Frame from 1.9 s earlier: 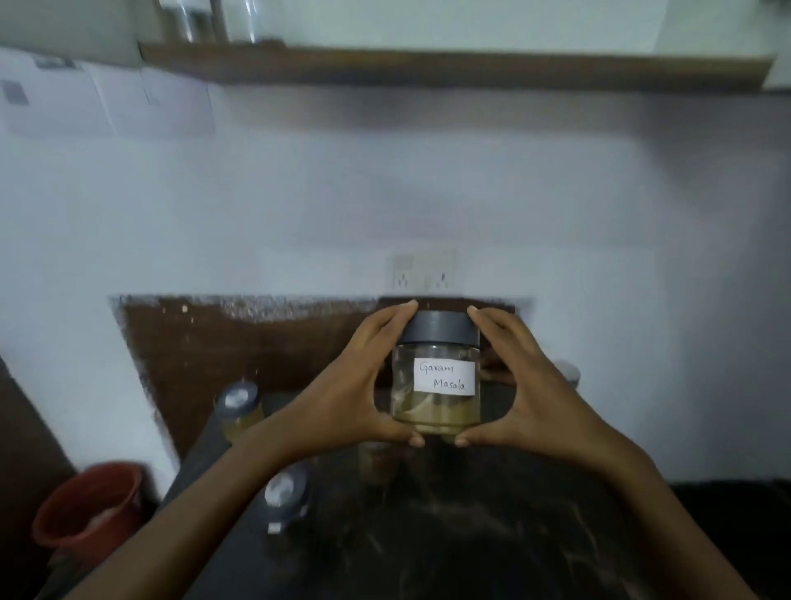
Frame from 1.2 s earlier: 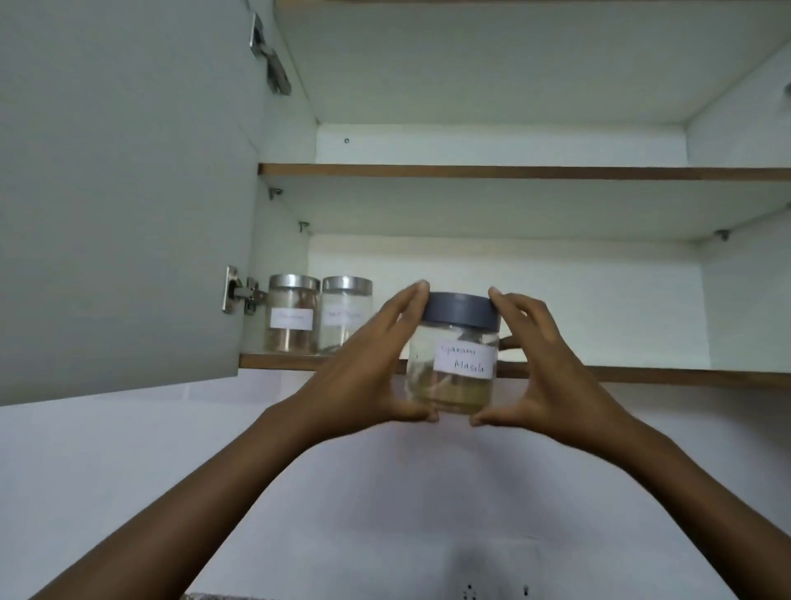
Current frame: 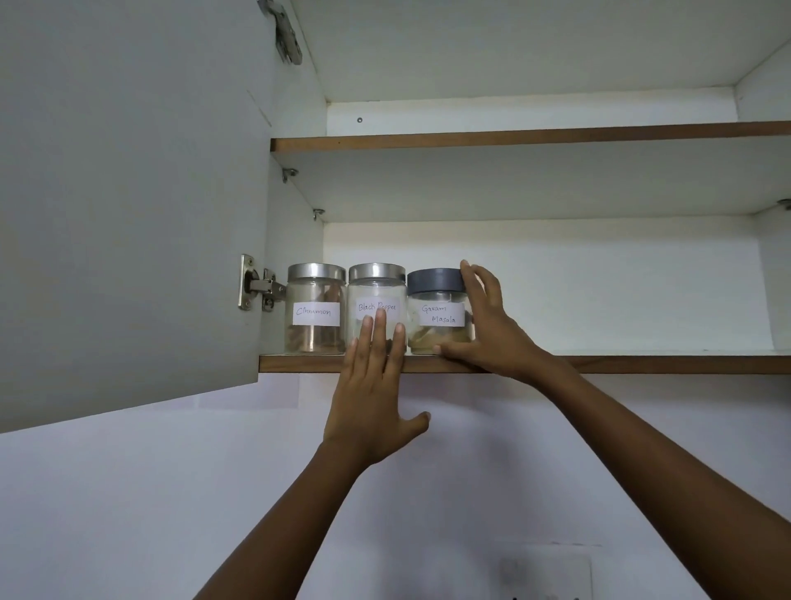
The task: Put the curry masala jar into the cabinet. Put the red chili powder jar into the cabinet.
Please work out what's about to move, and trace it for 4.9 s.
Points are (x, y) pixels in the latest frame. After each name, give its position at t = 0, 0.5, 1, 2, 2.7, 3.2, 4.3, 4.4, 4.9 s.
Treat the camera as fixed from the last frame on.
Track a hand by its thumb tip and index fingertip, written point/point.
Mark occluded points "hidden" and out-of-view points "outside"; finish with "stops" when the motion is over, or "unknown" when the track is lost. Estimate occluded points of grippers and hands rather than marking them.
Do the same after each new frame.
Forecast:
left hand: (430, 406)/(400, 324) (655, 508)/(644, 469) unknown
right hand: (435, 346)/(464, 260) (700, 496)/(673, 409) unknown

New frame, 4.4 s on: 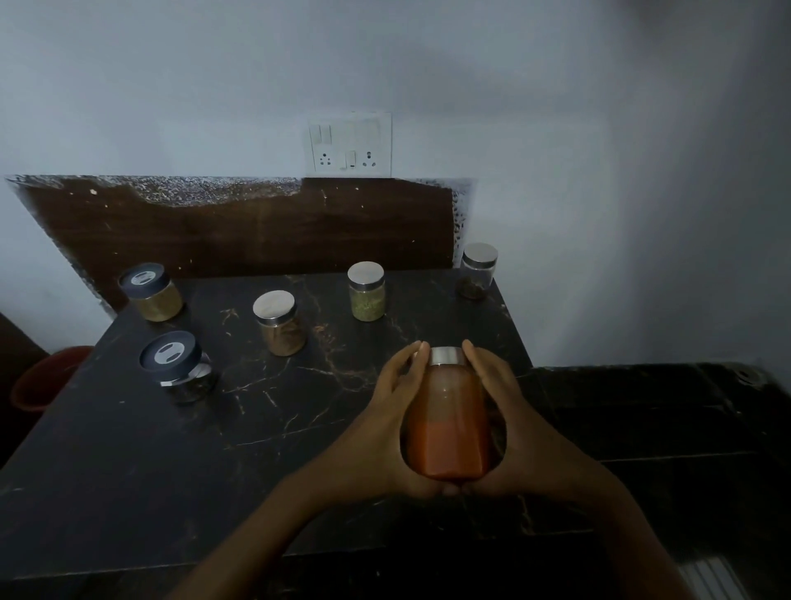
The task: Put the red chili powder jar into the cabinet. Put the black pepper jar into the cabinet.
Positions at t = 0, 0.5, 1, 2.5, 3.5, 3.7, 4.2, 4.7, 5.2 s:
red chili powder jar: (447, 414) (440, 417) (436, 417) outside outside outside outside outside hidden
left hand: (457, 488)/(427, 335) (447, 494)/(418, 338) (443, 493)/(415, 340) (240, 83)/outside outside outside outside outside (146, 296)/(167, 282)
right hand: (452, 491)/(470, 337) (454, 491)/(471, 347) (454, 497)/(462, 341) (277, 91)/outside outside outside outside outside (200, 289)/(192, 240)

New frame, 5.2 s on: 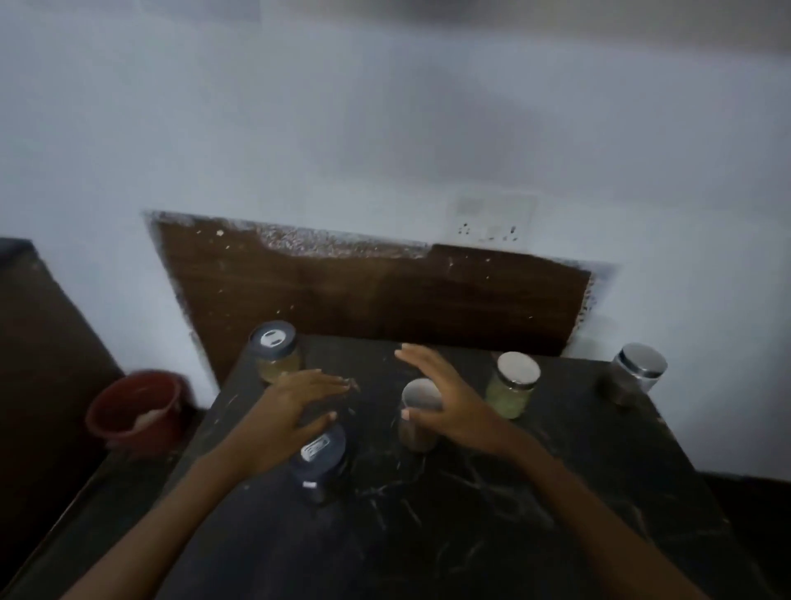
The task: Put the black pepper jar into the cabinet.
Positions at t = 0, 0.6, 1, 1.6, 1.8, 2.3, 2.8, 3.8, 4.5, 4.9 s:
black pepper jar with grey lid: (320, 461) (315, 461) (359, 443) (444, 468) (451, 468) (465, 472) (465, 466) (470, 468) (472, 441) (508, 292)
left hand: (342, 413)/(350, 388) (316, 513)/(315, 440) (305, 481)/(313, 397) (432, 537)/(408, 394) (434, 536)/(418, 397) (465, 549)/(435, 402) (474, 532)/(432, 391) (476, 534)/(438, 393) (468, 515)/(429, 371) (488, 367)/(466, 212)
right hand: (398, 409)/(395, 347) (312, 485)/(318, 437) (365, 433)/(364, 410) (457, 424)/(438, 408) (474, 499)/(456, 400) (473, 533)/(463, 401) (475, 531)/(466, 395) (481, 544)/(476, 394) (490, 516)/(486, 376) (506, 369)/(533, 215)

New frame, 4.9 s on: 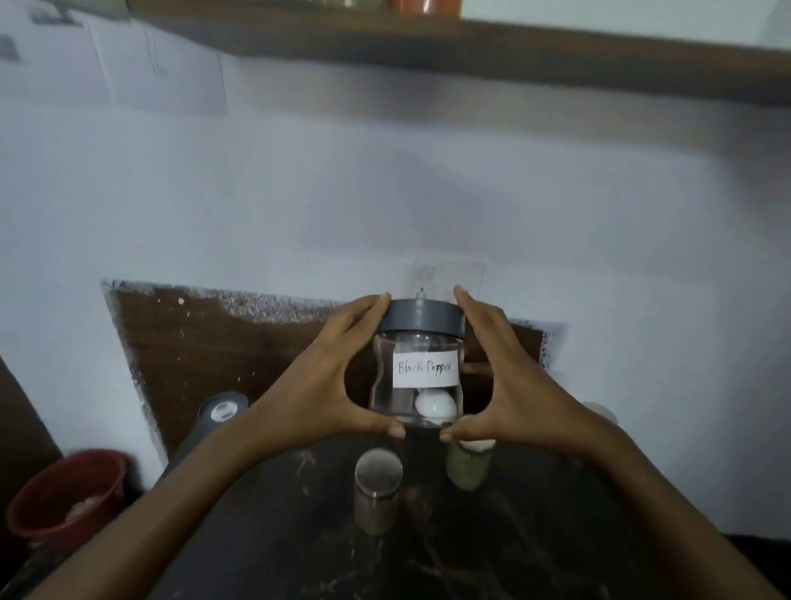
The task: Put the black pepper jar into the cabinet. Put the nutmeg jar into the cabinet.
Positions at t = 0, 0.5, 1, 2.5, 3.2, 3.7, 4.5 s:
black pepper jar with grey lid: (419, 364) outside outside outside stops
cinnamon jar with steel lid: (377, 491) (377, 491) (377, 491) (377, 491) (376, 480) (392, 490) (422, 558)
left hand: (413, 436)/(390, 286) (468, 127)/outside (447, 98)/outside (433, 351)/(445, 315) (353, 533)/(361, 469) (363, 550)/(359, 450) outside/(397, 480)
right hand: (436, 435)/(454, 287) (498, 146)/outside (543, 13)/outside (447, 335)/(477, 257) (375, 502)/(392, 443) (394, 465)/(396, 437) (437, 572)/(426, 474)

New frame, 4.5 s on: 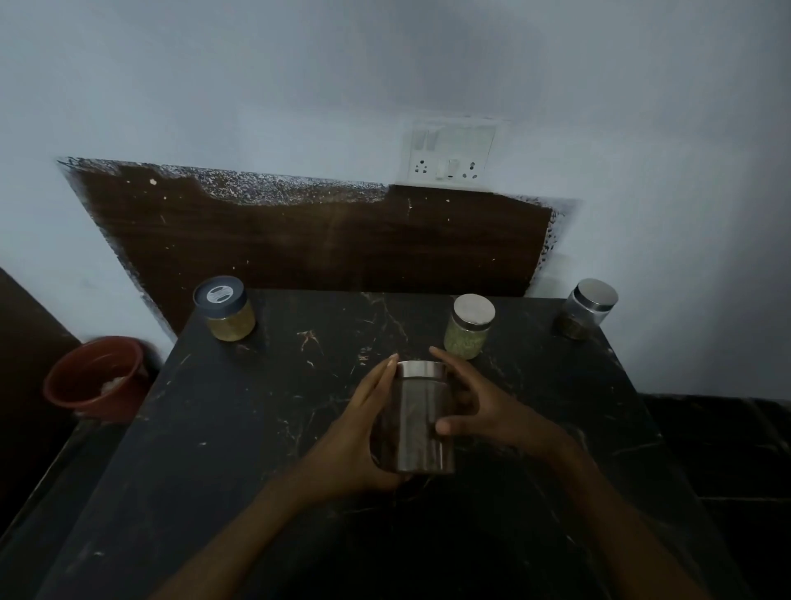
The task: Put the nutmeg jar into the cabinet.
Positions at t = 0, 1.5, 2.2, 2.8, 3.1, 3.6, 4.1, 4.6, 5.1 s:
cinnamon jar with steel lid: (421, 417) (418, 407) (423, 403) (429, 402) (422, 391) (507, 86) outside outside outside
left hand: (419, 472)/(396, 353) (424, 479)/(390, 346) (417, 478)/(383, 347) (423, 473)/(398, 343) (423, 462)/(396, 327) (488, 231)/(476, 39) unknown
right hand: (435, 428)/(425, 348) (431, 472)/(439, 345) (443, 474)/(447, 338) (446, 466)/(447, 335) (432, 463)/(440, 324) (483, 232)/(553, 24) unknown

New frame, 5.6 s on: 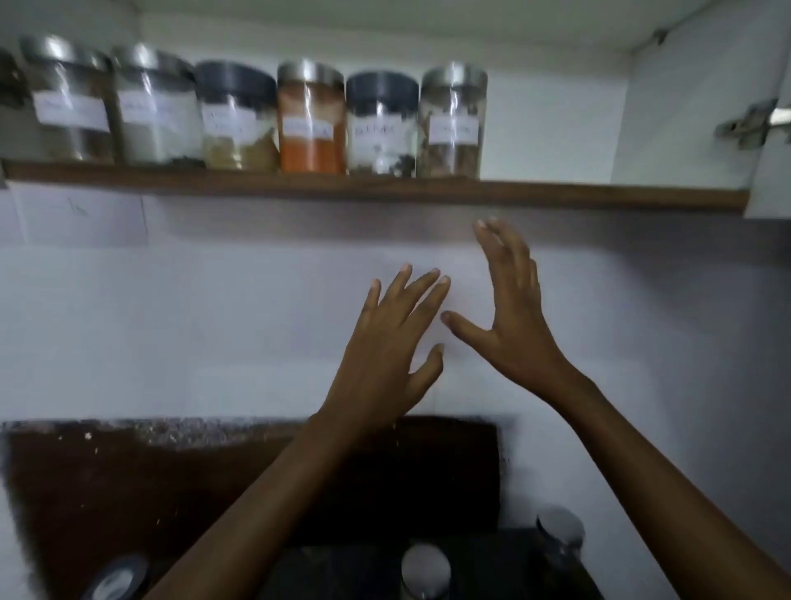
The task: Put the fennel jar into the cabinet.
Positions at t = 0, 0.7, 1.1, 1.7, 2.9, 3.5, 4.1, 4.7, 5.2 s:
fennel jar with steel lid: (425, 574) (425, 574) outside outside outside outside outside outside outside
left hand: (444, 340)/(445, 278) outside/(418, 577) outside/(422, 594) outside/(423, 598) outside outside outside outside outside
right hand: (439, 307)/(473, 225) outside/(445, 551) outside/(435, 569) outside/(439, 594) outside outside outside outside outside

